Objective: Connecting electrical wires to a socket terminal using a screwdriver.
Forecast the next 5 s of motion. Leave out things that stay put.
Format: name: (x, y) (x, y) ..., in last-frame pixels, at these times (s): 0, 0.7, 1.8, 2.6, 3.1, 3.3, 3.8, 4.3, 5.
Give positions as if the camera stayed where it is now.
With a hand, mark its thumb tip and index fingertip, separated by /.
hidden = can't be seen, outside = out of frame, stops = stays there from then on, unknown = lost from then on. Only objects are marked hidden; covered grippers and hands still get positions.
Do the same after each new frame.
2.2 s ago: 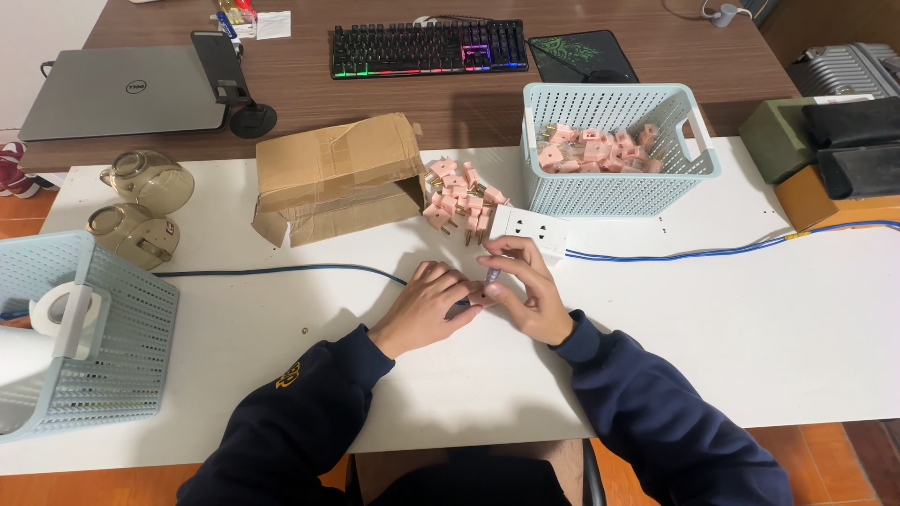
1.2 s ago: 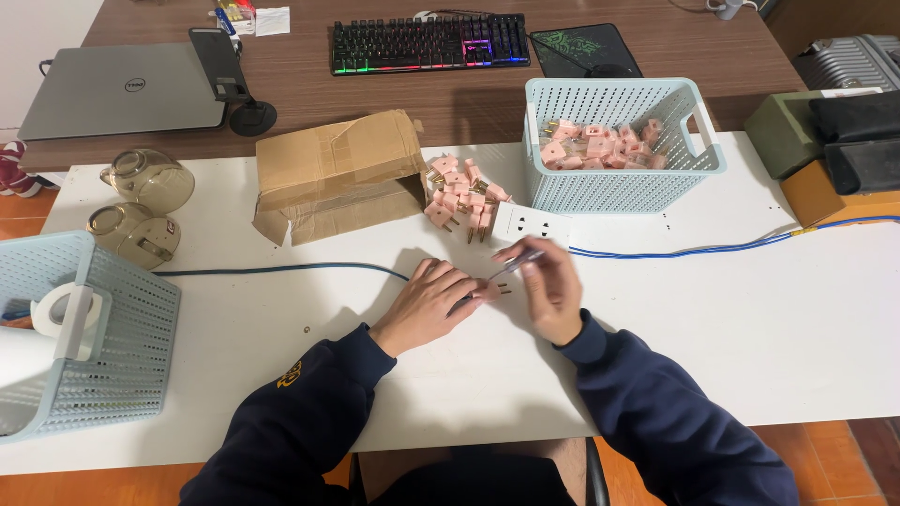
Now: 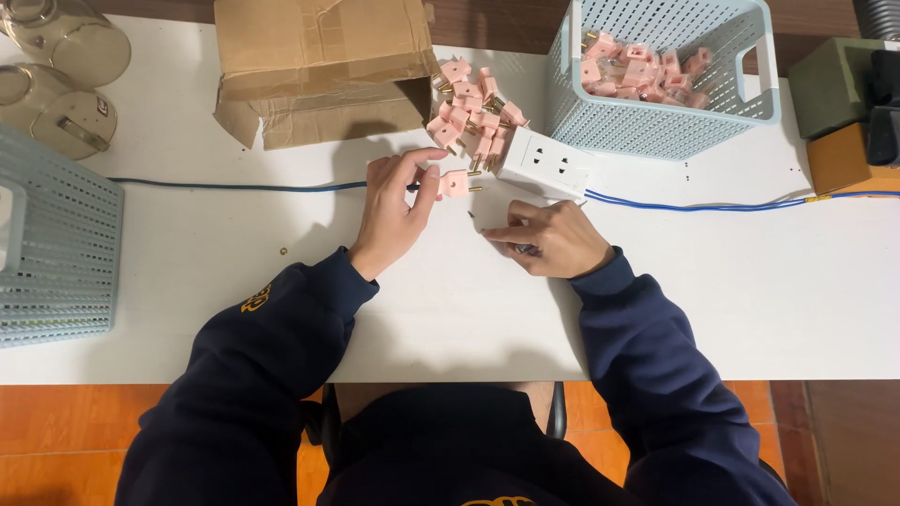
clear-handled screwdriver: (525, 249) (508, 250) (516, 236) (515, 239) (532, 212) (529, 207) (555, 166) (525, 194) (523, 196)
pink plug body with prongs: (456, 184) (458, 188) (481, 218) (479, 232) stops
pink plug cover: (456, 183) (456, 186) (482, 217) (480, 229) (503, 200) (500, 203) (505, 196) stops
left hand: (436, 172)/(446, 156) (438, 171)/(446, 155) (467, 205)/(475, 193) (470, 243)/(482, 206) (466, 243)/(473, 201) (479, 247)/(480, 219) (485, 246)/(481, 226) stops
right hand: (505, 239)/(487, 236) (492, 237)/(475, 226) (477, 235)/(481, 204) (482, 246)/(484, 219) (505, 199)/(500, 190) (509, 197)/(507, 185) (546, 176)/(546, 146) (529, 191)/(529, 161) (519, 196)/(519, 168)

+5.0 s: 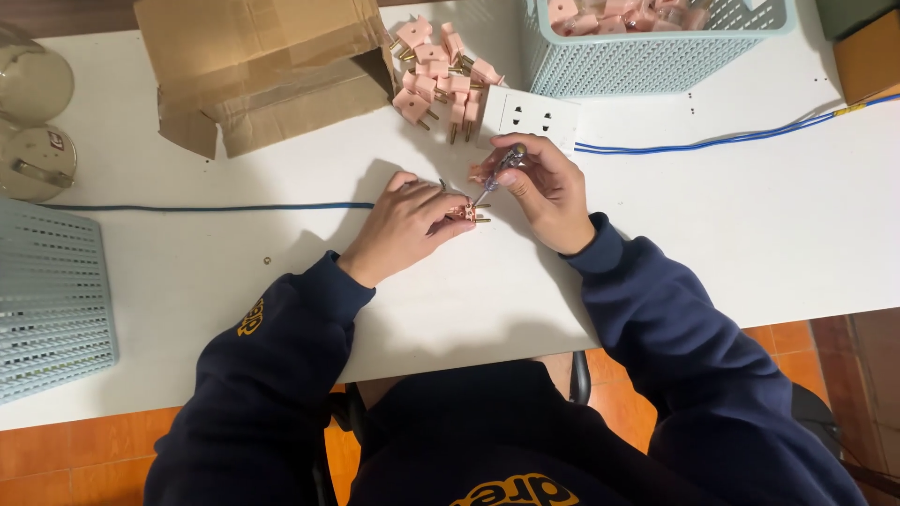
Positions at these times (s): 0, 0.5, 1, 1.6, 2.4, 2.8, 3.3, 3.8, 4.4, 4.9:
clear-handled screwdriver: (501, 171) (496, 176) (489, 191) (487, 193) (492, 185) (515, 159) (497, 172) (487, 180) (485, 196) (486, 198)
left hand: (474, 226)/(467, 204) (473, 225)/(466, 203) (473, 225)/(458, 210) (474, 223)/(454, 212) (473, 222)/(461, 203) (427, 188)/(426, 167) (431, 197)/(436, 174) (458, 227)/(460, 223) stops
right hand: (495, 172)/(491, 142) (489, 181)/(485, 151) (478, 199)/(482, 168) (493, 191)/(477, 167) (490, 191)/(487, 158) (523, 160)/(534, 119) (495, 176)/(500, 137) (479, 187)/(482, 151) (476, 203)/(476, 177) (486, 197)/(473, 181)

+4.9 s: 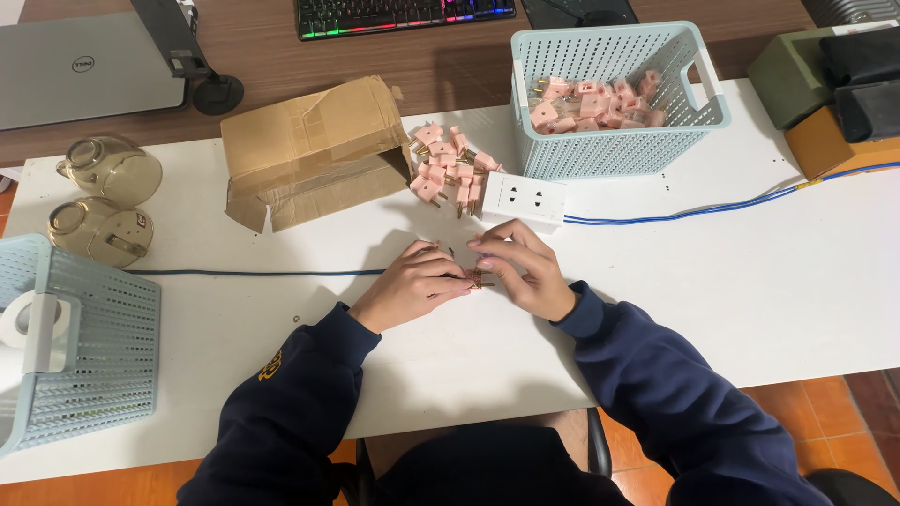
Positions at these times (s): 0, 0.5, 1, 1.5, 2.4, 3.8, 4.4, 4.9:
right hand: (486, 258)/(474, 245) (485, 260)/(473, 238) (489, 258)/(472, 240) (484, 262)/(474, 244) (483, 264)/(468, 246) (480, 261)/(470, 233) (485, 254)/(486, 223) (483, 257)/(487, 223)

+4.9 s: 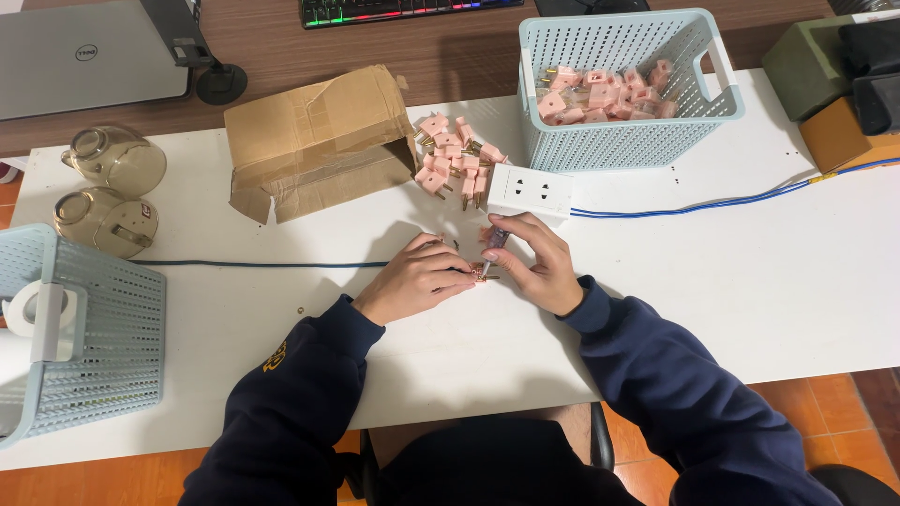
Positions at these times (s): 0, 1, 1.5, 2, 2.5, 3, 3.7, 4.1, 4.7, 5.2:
clear-handled screwdriver: (494, 246) (495, 247) (495, 245) (497, 246) (493, 247) (492, 251) (491, 256) stops
right hand: (488, 250)/(492, 216) (488, 252)/(493, 217) (489, 250)/(495, 215) (493, 250)/(499, 215) (487, 251)/(492, 218) (487, 255)/(487, 228) (489, 259)/(483, 240) stops

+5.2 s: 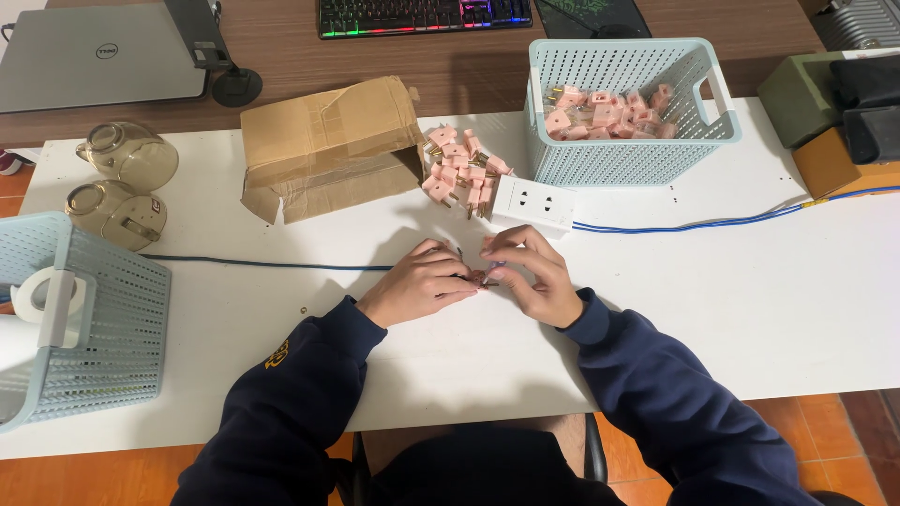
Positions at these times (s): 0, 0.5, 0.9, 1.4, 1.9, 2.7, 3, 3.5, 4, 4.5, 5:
clear-handled screwdriver: (494, 270) (493, 269) (492, 269) (490, 270) (492, 268) (494, 267) (491, 267) (494, 266) (494, 266) (504, 250) (512, 227)
right hand: (494, 268)/(484, 251) (493, 270)/(482, 251) (495, 271)/(484, 252) (497, 265)/(485, 251) (504, 264)/(486, 250) (493, 271)/(485, 252) (498, 266)/(485, 247) (491, 271)/(483, 249) (491, 272)/(481, 250) (505, 255)/(500, 221) (510, 232)/(518, 216)

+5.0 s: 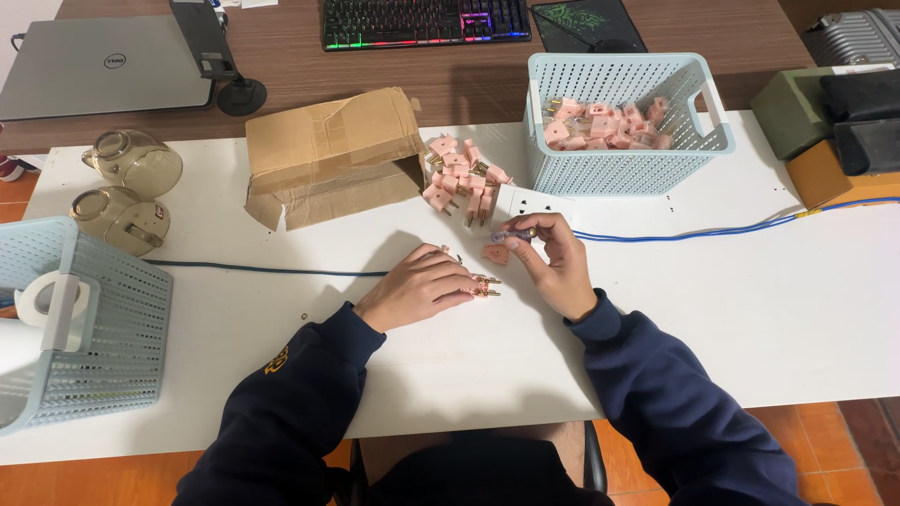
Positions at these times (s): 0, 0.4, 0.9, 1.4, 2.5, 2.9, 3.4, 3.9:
clear-handled screwdriver: (512, 235) (512, 237) (500, 233) stops
right hand: (511, 240)/(519, 225) (511, 241)/(515, 233) (519, 248)/(514, 248) (506, 253)/(503, 246) (480, 284)/(481, 275) (481, 284)/(481, 273) (479, 295)/(481, 285) (480, 281)/(482, 273)

